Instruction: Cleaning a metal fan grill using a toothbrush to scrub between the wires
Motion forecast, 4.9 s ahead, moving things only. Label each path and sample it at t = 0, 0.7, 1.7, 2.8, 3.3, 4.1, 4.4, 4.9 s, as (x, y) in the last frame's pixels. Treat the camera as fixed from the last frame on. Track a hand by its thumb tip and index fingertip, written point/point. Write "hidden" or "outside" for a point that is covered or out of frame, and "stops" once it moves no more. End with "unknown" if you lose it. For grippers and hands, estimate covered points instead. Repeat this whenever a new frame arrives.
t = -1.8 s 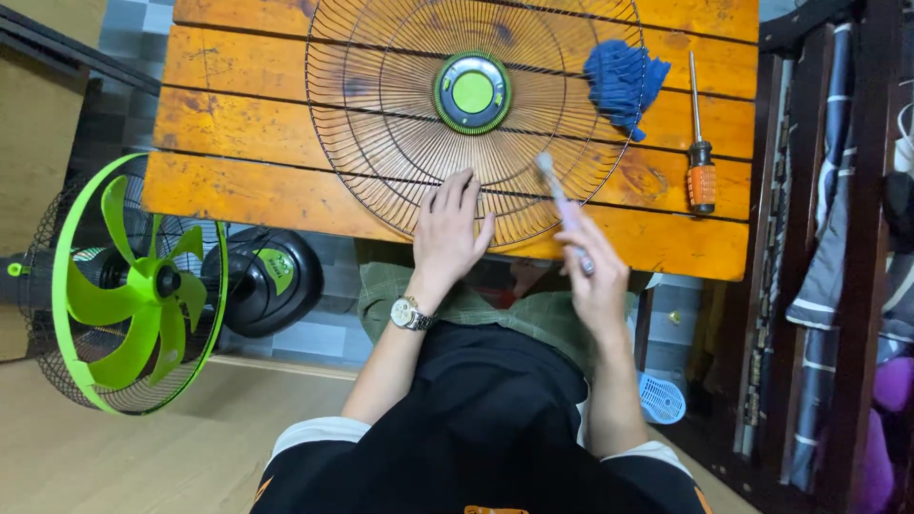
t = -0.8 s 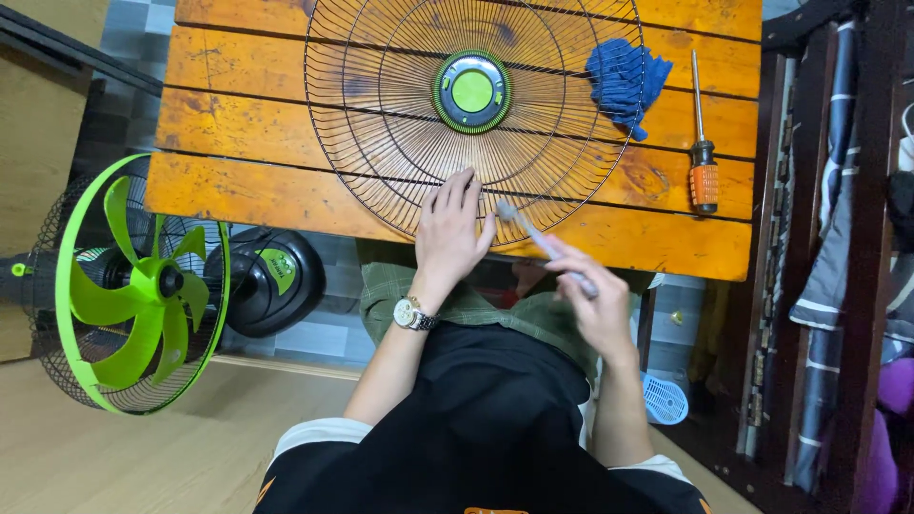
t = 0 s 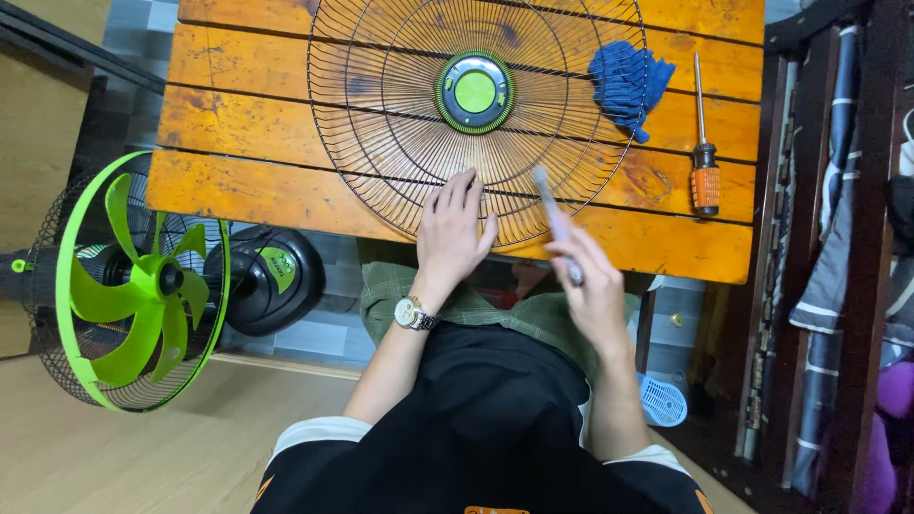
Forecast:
lilac toothbrush: (557, 223) (556, 227) (587, 225) (540, 242) (532, 244) (536, 236) (552, 234) (558, 239)
right hand: (550, 260)/(544, 247) (560, 261)/(550, 253) (577, 258)/(571, 246) (548, 270)/(541, 261) (544, 276)/(533, 267) (542, 269)/(532, 261) (552, 269)/(544, 262) (559, 271)/(551, 263)

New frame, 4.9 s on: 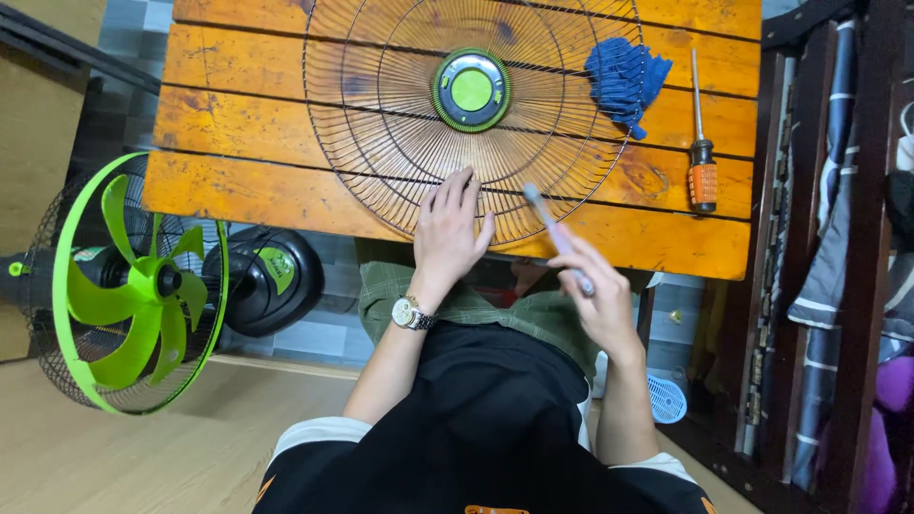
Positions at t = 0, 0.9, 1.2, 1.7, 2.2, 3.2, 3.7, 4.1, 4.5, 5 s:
round wire fan grill with green hub: (471, 90) (501, 104) (505, 108) (504, 107) (498, 104) (482, 94) stops
lilac toothbrush: (558, 237) (591, 229) (579, 246) (606, 238) (586, 253) (572, 264) (593, 247) (563, 269) (528, 289) (536, 280)
left hand: (492, 215)/(479, 184) (458, 188)/(437, 157) (455, 187)/(437, 155) (453, 186)/(436, 154) (453, 187)/(434, 155) (455, 186)/(433, 164) stops
right hand: (560, 270)/(552, 262) (587, 263)/(580, 255) (588, 278)/(578, 271) (609, 274)/(599, 269) (597, 284)/(586, 278) (575, 291)/(568, 284) (585, 283)/(578, 275) (567, 297)/(557, 289) (535, 316)/(524, 311) (533, 306)/(526, 300)

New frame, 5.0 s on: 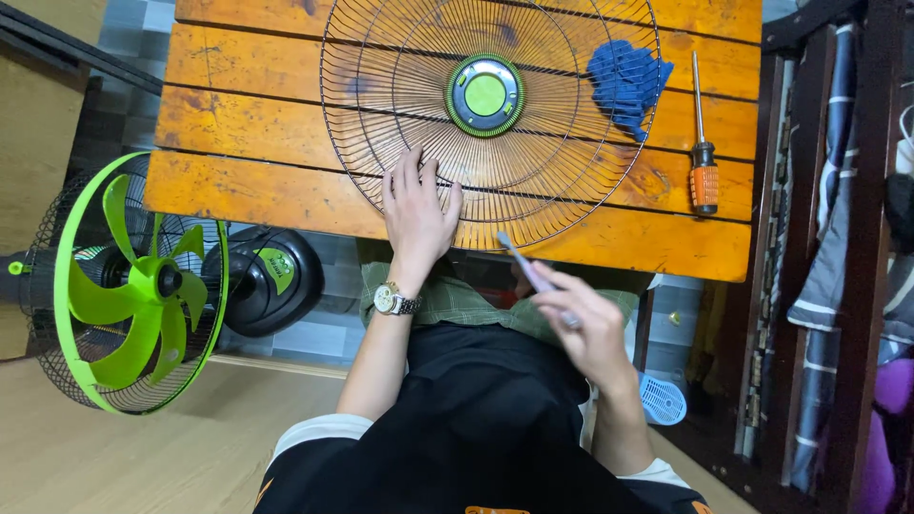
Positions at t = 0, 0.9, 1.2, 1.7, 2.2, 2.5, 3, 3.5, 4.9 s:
lilac toothbrush: (538, 280) (569, 263) (562, 261) (538, 272) (545, 274) (508, 273) (573, 255) (540, 254) (519, 270)
right hand: (535, 305)/(528, 299) (578, 286)/(571, 279) (561, 293)/(555, 288) (549, 295)/(537, 291) (550, 294)/(540, 290) (519, 299)/(507, 291) (578, 278)/(575, 258) (545, 287)/(536, 274) (531, 296)/(525, 276)

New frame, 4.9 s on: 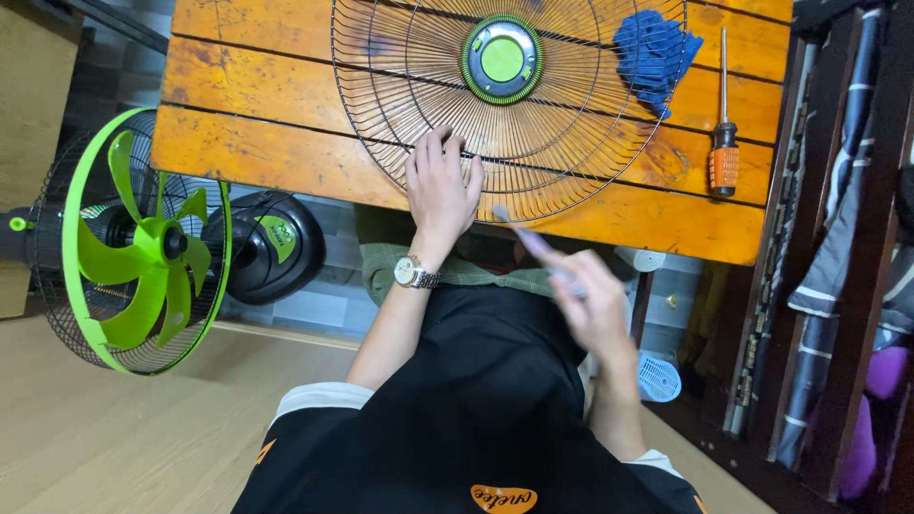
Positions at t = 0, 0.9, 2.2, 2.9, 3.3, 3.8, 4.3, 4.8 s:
round wire fan grill with green hub: (503, 60) (506, 62) (454, 48) stops
lilac toothbrush: (538, 248) (521, 252) (525, 230) (512, 242) (568, 225) (593, 202) (573, 203) (549, 228)
right hand: (550, 275)/(545, 255) (528, 280)/(521, 258) (524, 263)/(522, 236) (520, 270)/(516, 245) (572, 255)/(575, 234) (591, 239)/(588, 218) (575, 238)/(571, 219) (562, 254)/(558, 236)

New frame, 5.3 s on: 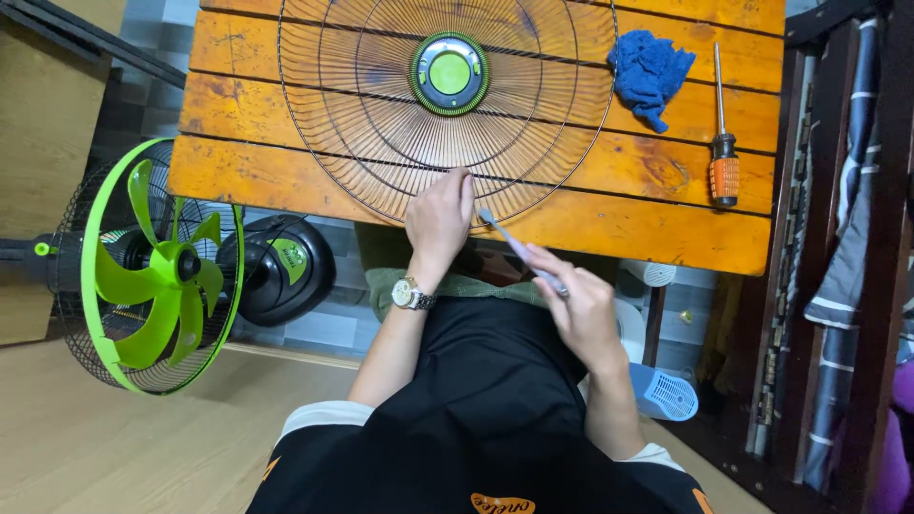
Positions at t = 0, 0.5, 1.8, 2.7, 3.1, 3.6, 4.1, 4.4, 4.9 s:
round wire fan grill with green hub: (450, 74) (459, 80) (456, 75) (458, 76) (458, 75) (456, 74) (459, 75) (453, 76) (473, 73)
lilac toothbrush: (523, 251) (574, 241) (538, 246) (531, 246) (534, 237) (594, 212) (518, 252) (586, 224) (584, 229)
left hand: (471, 181)/(470, 174) (517, 200)/(517, 176) (465, 183)/(463, 177) (464, 184)/(463, 178) (465, 183)/(464, 179) (464, 184)/(464, 179) (466, 184)/(466, 179) (472, 189)/(468, 187) (497, 192)/(491, 193)
right hand: (528, 277)/(525, 260) (585, 265)/(581, 250) (555, 267)/(547, 252) (547, 271)/(544, 256) (544, 261)/(546, 247) (602, 244)/(600, 227) (538, 274)/(532, 262) (606, 249)/(596, 237) (599, 259)/(595, 248)

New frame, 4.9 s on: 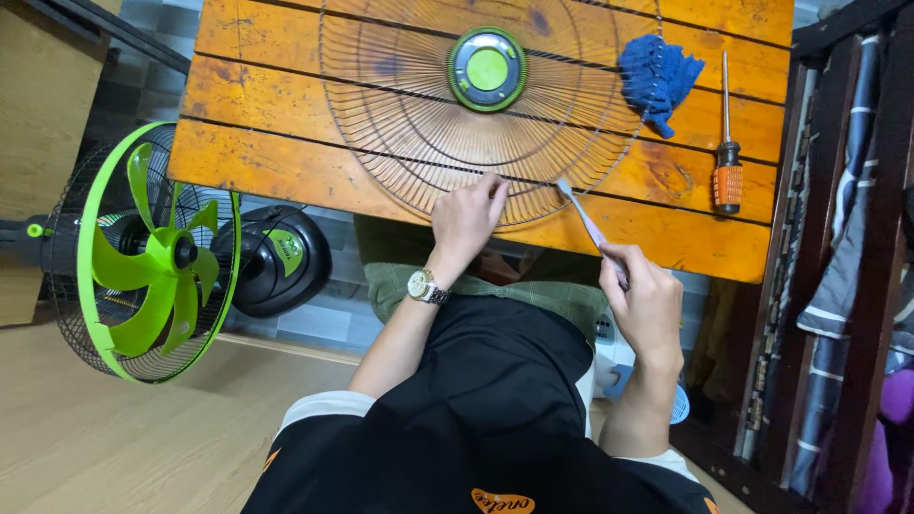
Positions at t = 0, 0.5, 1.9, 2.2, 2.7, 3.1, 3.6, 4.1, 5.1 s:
round wire fan grill with green hub: (487, 69) (497, 71) (483, 71) (483, 68) (481, 70) (479, 67) (470, 66) (468, 67) (448, 67)
lilac toothbrush: (593, 230) (533, 261) (606, 216) (506, 252) (573, 227) (561, 225) (515, 250) (588, 224) (580, 215)
left hand: (505, 189)/(499, 190) (517, 188)/(522, 172) (474, 166)/(470, 164) (474, 167)/(470, 164) (473, 166)/(470, 165) (476, 167)/(472, 165) (478, 166)/(477, 166) (483, 170)/(483, 163) (518, 180)/(506, 162)
right hand: (607, 260)/(602, 249) (535, 288)/(536, 282) (616, 244)/(622, 246) (521, 278)/(527, 280) (585, 254)/(589, 258) (578, 254)/(583, 254) (521, 270)/(531, 271) (602, 246)/(609, 251) (589, 240)/(599, 240)

